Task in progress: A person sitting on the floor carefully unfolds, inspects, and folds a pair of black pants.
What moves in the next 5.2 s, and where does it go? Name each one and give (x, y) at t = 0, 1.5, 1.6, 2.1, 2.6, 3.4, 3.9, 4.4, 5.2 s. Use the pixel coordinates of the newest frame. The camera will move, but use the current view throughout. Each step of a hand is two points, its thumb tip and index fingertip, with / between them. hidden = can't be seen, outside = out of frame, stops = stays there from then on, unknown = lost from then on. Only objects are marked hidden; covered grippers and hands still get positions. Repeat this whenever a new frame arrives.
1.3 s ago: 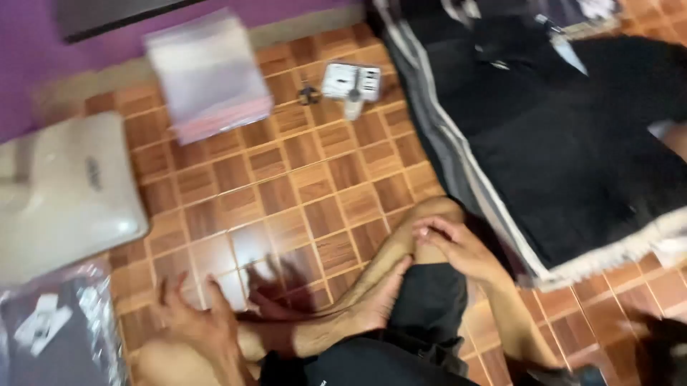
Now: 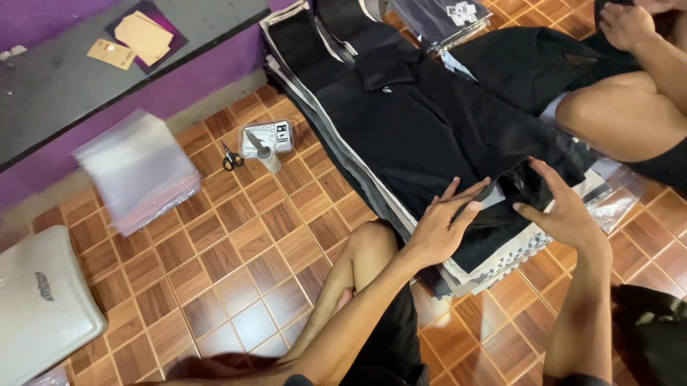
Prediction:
black pants: (440, 129) (223, 299) (226, 307) (276, 255) (258, 261) (234, 271) (232, 273) (251, 262) (271, 274)
left hand: (480, 206)/(491, 194) outside outside (232, 298)/(230, 298) (227, 309)/(216, 292) (209, 318)/(207, 295) (212, 315)/(207, 292) (205, 331)/(233, 337) (242, 333)/(233, 336)
right hand: (521, 211)/(533, 161) (294, 330)/(267, 285) (287, 318)/(282, 281) (352, 274)/(340, 217) (291, 254)/(286, 249) (217, 299)/(220, 297) (260, 278)/(258, 279) (262, 294)/(259, 275) (292, 301)/(283, 294)

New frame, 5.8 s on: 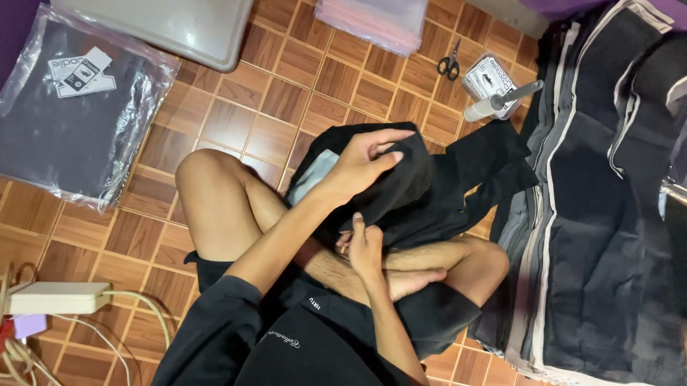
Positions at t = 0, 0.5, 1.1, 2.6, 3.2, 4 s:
black pants: (408, 188) (384, 171) (372, 157) (381, 194) stops
left hand: (400, 156)/(410, 133) (403, 171)/(421, 146) (338, 150)/(329, 121) (379, 180)/(380, 173) (378, 184)/(378, 182) (377, 199)/(378, 198)
right hand: (359, 216)/(341, 238) (395, 212)/(449, 198) (371, 193)/(380, 175) (397, 175)/(390, 179) (390, 180)/(388, 179) (393, 196)/(384, 189)

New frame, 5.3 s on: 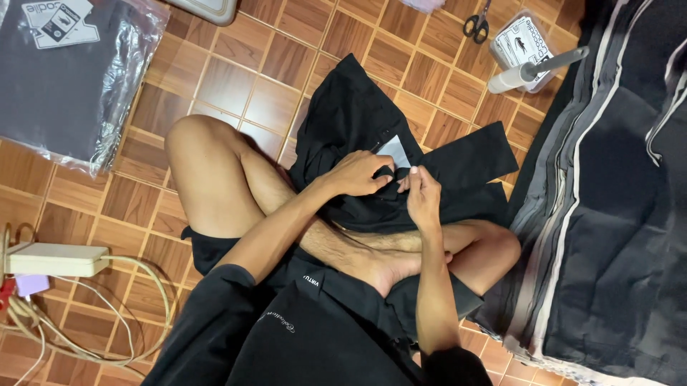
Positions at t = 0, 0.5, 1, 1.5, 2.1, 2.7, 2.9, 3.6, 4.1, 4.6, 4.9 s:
black pants: (386, 172) (386, 177) (384, 177) (385, 170) (373, 153) (387, 150) (388, 150) (377, 154) (381, 156) (376, 162) (372, 156)
left hand: (385, 178)/(381, 177) (389, 171)/(389, 160) (389, 167)/(392, 161) (378, 137)/(380, 126) (325, 84)/(323, 74) (349, 115)/(347, 95) (355, 144)/(348, 127) (368, 153)/(364, 133) (371, 150)/(373, 142) (380, 146)/(377, 119) (354, 115)/(332, 92)
right hand: (416, 168)/(405, 186) (409, 168)/(412, 159) (412, 169)/(424, 144) (419, 166)/(429, 150) (376, 186)/(378, 168) (442, 157)/(433, 163) (405, 158)/(429, 146) (386, 170)/(404, 136) (395, 158)/(412, 140) (407, 162)/(401, 160) (413, 162)/(414, 161)

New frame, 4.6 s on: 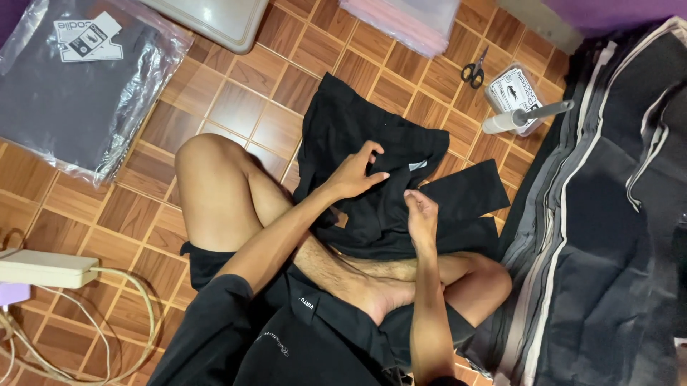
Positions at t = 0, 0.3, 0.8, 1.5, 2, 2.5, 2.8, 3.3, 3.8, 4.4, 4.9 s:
black pants: (378, 193) (375, 187) (375, 187) (370, 194) (369, 190) (364, 183) (358, 182) (361, 186) (358, 186) (371, 183) (361, 177)
left hand: (383, 178)/(381, 153) (361, 148)/(341, 126) (351, 155)/(355, 105) (400, 158)/(399, 148) (377, 110)/(349, 123) (351, 135)/(339, 139) (337, 125)/(336, 123) (333, 113)/(334, 110) (335, 118)/(334, 114) (342, 124)/(339, 119) (336, 105)/(336, 99)
right hand: (408, 196)/(402, 193) (413, 195)/(414, 195) (387, 199)/(397, 192) (365, 230)/(371, 203) (398, 200)/(397, 201) (378, 209)/(385, 197) (387, 205)/(388, 218) (401, 205)/(399, 220) (381, 222)/(391, 219) (406, 200)/(402, 212) (378, 211)/(385, 226)

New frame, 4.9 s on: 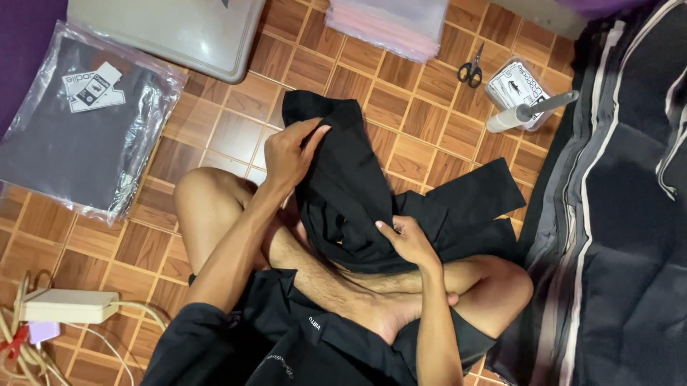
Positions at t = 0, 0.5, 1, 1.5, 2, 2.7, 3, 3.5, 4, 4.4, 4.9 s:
black pants: (360, 193) (357, 199) (363, 189) (374, 186) (410, 191) (378, 172) (372, 170) (377, 151) (364, 159) (353, 160) (347, 149)
left hand: (326, 127)/(325, 122) (324, 129)/(322, 122) (375, 229)/(367, 243) (371, 216)/(375, 214) (359, 227)/(349, 192) (359, 199)/(353, 201) (367, 225)/(361, 231) (372, 97)/(354, 87) (373, 159)/(348, 141) (335, 121)/(346, 123) (346, 168)/(352, 168)
right hand: (381, 225)/(390, 240) (371, 237)/(375, 221) (396, 216)/(386, 216) (400, 219)/(413, 242) (460, 225)/(465, 211) (395, 218)/(386, 227) (364, 247)/(368, 237) (438, 205)/(438, 200) (418, 360)/(429, 334) (406, 250)/(412, 252) (379, 273)/(379, 265)

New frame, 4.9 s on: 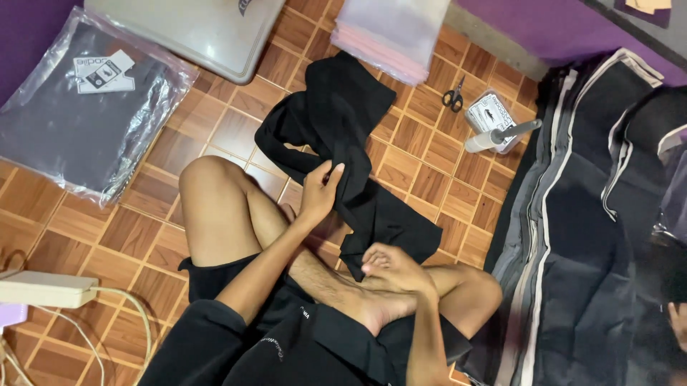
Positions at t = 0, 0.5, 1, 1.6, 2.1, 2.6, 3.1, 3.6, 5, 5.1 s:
left hand: (342, 166)/(346, 168) (353, 172)/(341, 185) (334, 159)/(339, 172) (367, 203)/(347, 204) (332, 159)/(332, 172) (322, 150)/(325, 161) (372, 194)/(362, 201) (351, 163)/(335, 184) (362, 182)/(357, 188) (362, 183)/(359, 186)
right hand: (365, 268)/(364, 262) (360, 206)/(355, 210) (387, 201)/(382, 207) (397, 192)/(392, 198) (377, 197)/(372, 202) (368, 204)/(371, 215) (389, 197)/(383, 192) (373, 199)/(373, 204) (398, 197)/(388, 196) (398, 195)/(388, 194)

